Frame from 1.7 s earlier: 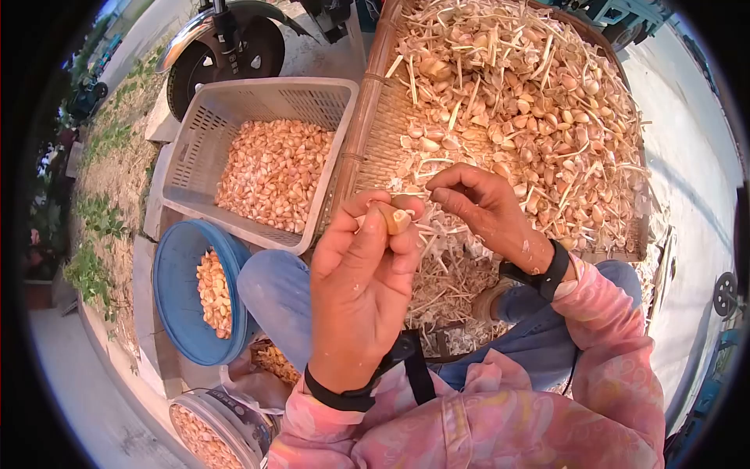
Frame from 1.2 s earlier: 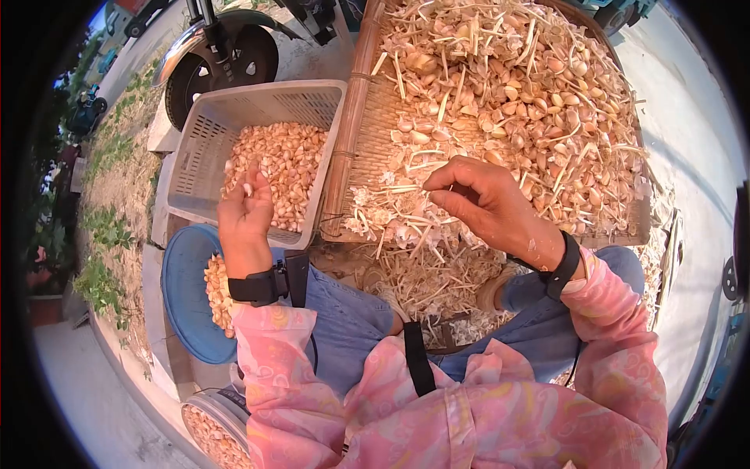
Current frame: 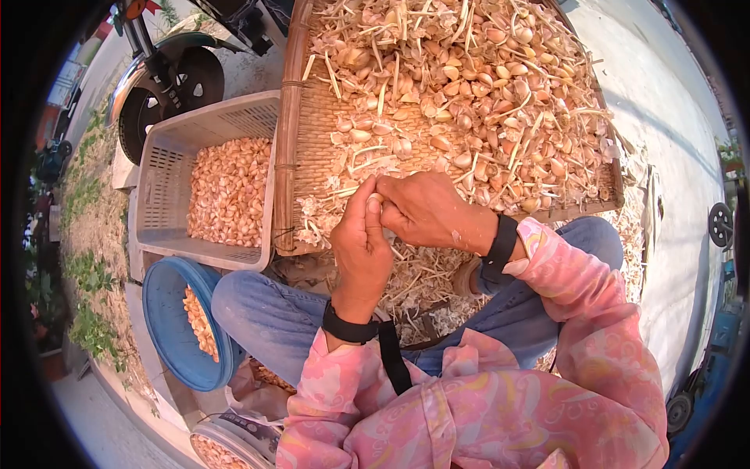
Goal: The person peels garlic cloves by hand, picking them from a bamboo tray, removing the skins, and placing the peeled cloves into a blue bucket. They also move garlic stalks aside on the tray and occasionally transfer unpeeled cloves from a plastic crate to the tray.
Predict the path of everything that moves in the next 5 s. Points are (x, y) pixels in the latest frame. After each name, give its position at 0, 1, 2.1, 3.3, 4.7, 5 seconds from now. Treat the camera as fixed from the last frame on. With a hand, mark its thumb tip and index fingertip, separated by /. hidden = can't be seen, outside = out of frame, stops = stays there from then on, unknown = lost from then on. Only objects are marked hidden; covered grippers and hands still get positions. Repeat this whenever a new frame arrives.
pale papery garlic clove: (375, 202) (349, 145) hidden (386, 225) (374, 167) (421, 446)
left hand: (374, 201)/(374, 178) (351, 148)/(353, 136) outside (377, 235)/(374, 224) (368, 170)/(367, 152) (373, 417)/(417, 333)
right hand: (385, 201)/(393, 198) (397, 177)/(398, 175) (381, 183)/(379, 167) (396, 227)/(396, 218) (392, 172)/(398, 190) (381, 136)/(388, 129)

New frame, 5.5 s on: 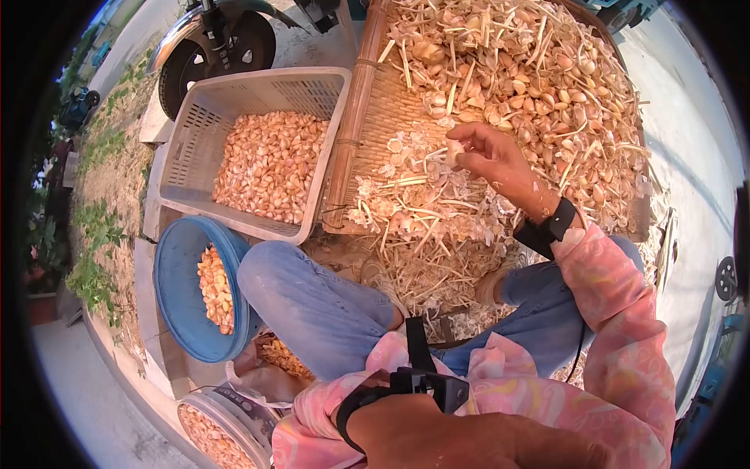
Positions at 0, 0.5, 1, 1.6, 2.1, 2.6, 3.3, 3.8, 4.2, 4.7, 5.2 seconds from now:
plump cream garlic clove: (455, 151) (452, 162) (434, 178) (442, 187) (187, 298) hidden hidden hidden hidden hidden hidden
garlic piece with curved stalk: hidden hidden hidden hidden hidden hidden (459, 114) (447, 168) hidden hidden hidden
right hand: (457, 156)/(451, 139) (469, 165)/(459, 147) (459, 190)/(450, 175) (462, 194)/(463, 191) (460, 176)/(460, 169) (422, 131)/(425, 135) (466, 206)/(464, 200) (470, 191)/(465, 184) (455, 232)/(457, 231) (478, 177)/(480, 171) (473, 172)/(483, 174)

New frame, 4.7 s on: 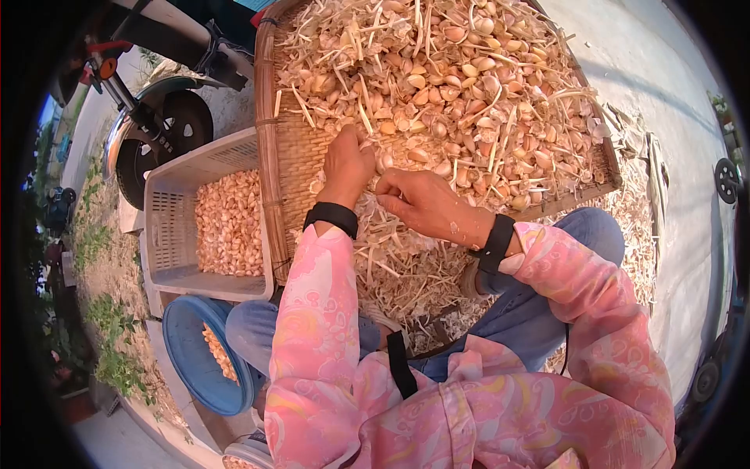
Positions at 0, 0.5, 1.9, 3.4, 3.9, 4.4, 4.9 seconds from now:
small garlic clove: hidden (368, 214) (322, 235) hidden hidden hidden hidden
pinkish garlic clove: hidden hidden (361, 221) hidden (366, 290) hidden hidden
left hand: (369, 147)/(359, 141) (378, 217)/(377, 200) (324, 246)/(328, 224) (404, 153)/(406, 141) (304, 184)/(316, 168) outside outside
right hand: (383, 201)/(387, 193) (369, 202)/(385, 197) (365, 227)/(366, 221) outside (375, 273)/(358, 275) (293, 180)/(289, 169) (362, 156)/(359, 151)

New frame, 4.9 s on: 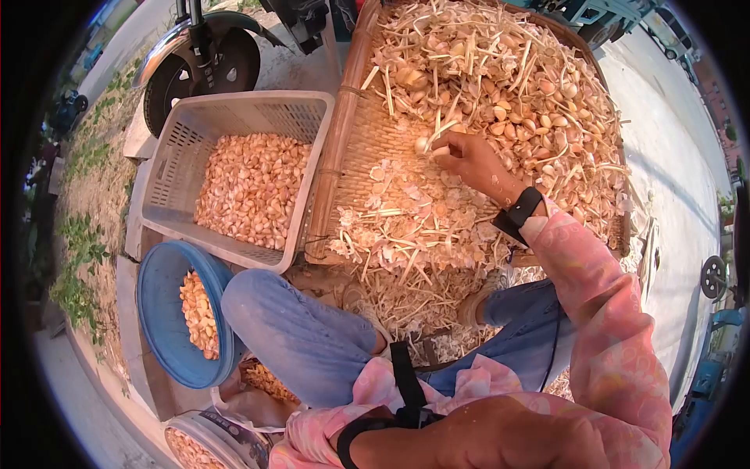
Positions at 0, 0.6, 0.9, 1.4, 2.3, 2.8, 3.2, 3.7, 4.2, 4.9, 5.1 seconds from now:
slender cream garlic clove: (441, 151) (443, 191) (429, 204) (429, 206) (430, 190) (436, 214) (420, 223) (428, 244) (414, 259) hidden hidden
peach-skinned garlic clove: hidden hidden hidden hidden hidden (457, 180) (457, 180) (457, 180) (457, 180) (443, 180) (439, 180)
left hand: outside outside outside outside (319, 189)/(307, 170) (432, 216)/(431, 196) (409, 222)/(411, 207) (423, 237)/(430, 228) (410, 253)/(415, 244) (223, 279)/(223, 272) (364, 219)/(360, 211)
right hand: (441, 161)/(437, 154) (441, 200)/(428, 186) (426, 214)/(417, 202) (426, 217)/(419, 204) (432, 197)/(429, 186) (437, 225)/(431, 216) (435, 231)/(429, 215) (449, 246)/(445, 238) (438, 259)/(428, 257) (450, 181)/(455, 167) (436, 192)/(442, 172)

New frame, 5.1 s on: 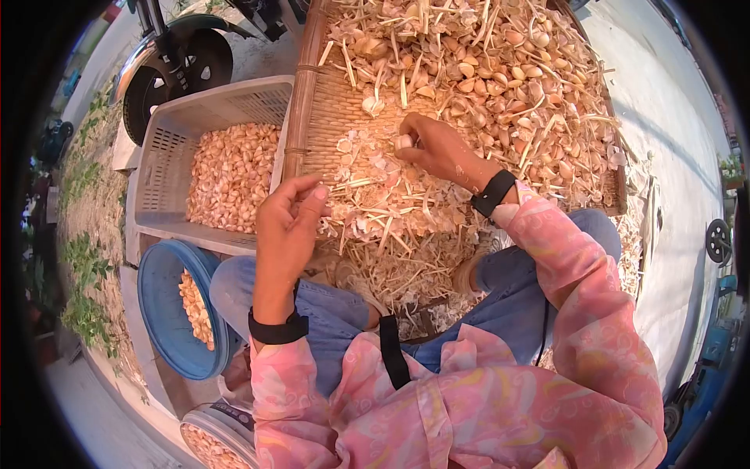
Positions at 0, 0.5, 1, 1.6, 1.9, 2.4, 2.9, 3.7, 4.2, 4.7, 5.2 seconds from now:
peach-skinned garlic clove: (403, 143) (395, 173) (371, 190) (288, 183) (238, 182) (156, 183) hidden hidden hidden hidden hidden
pale pink garlic clove: hidden hidden (397, 151) (389, 249) (377, 236) (361, 201) (360, 202) (341, 208) hidden hidden hidden
left hand: (318, 190)/(318, 184) (376, 169)/(380, 171) (353, 192)/(367, 180) outside outside (149, 234)/(142, 192) (355, 191)/(361, 195) (327, 193)/(337, 198) (389, 176)/(384, 147) (385, 180)/(381, 162) (386, 164)/(390, 156)
right hand: (402, 156)/(406, 134) (397, 189)/(396, 163) (402, 152)/(393, 142) (393, 258)/(391, 247) (382, 240)/(376, 229) (371, 208)/(357, 195) (373, 207)/(375, 188) (380, 197)/(404, 196) (417, 104)/(405, 78) (432, 154)/(429, 150) (433, 144)/(429, 134)

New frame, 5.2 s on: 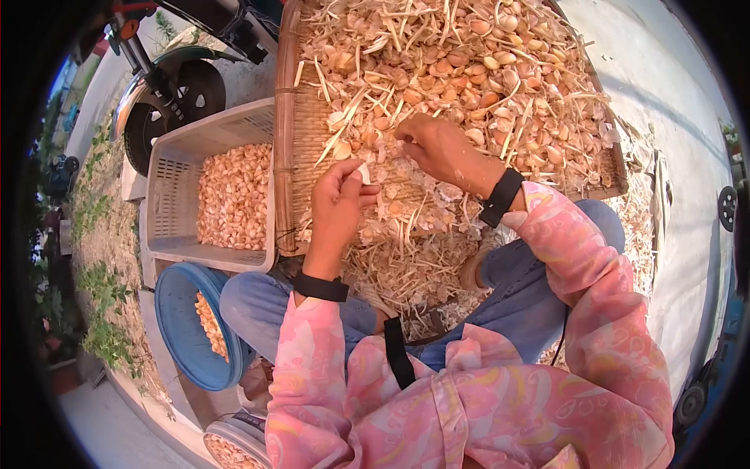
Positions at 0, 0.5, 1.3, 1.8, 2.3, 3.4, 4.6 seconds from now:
small papery garlic clove: hidden (385, 145) (352, 175) (357, 194) hidden hidden hidden
left hand: (362, 174)/(367, 166) outside (297, 207)/(294, 187) (346, 195)/(347, 189) (335, 201)/(347, 195) (169, 215)/(175, 210) (358, 204)/(361, 195)
right hand: (408, 147)/(404, 138) (397, 152)/(393, 142) (353, 178)/(354, 169) (361, 202)/(367, 192) (357, 227)/(358, 212) (422, 141)/(421, 137) (375, 202)/(377, 190)

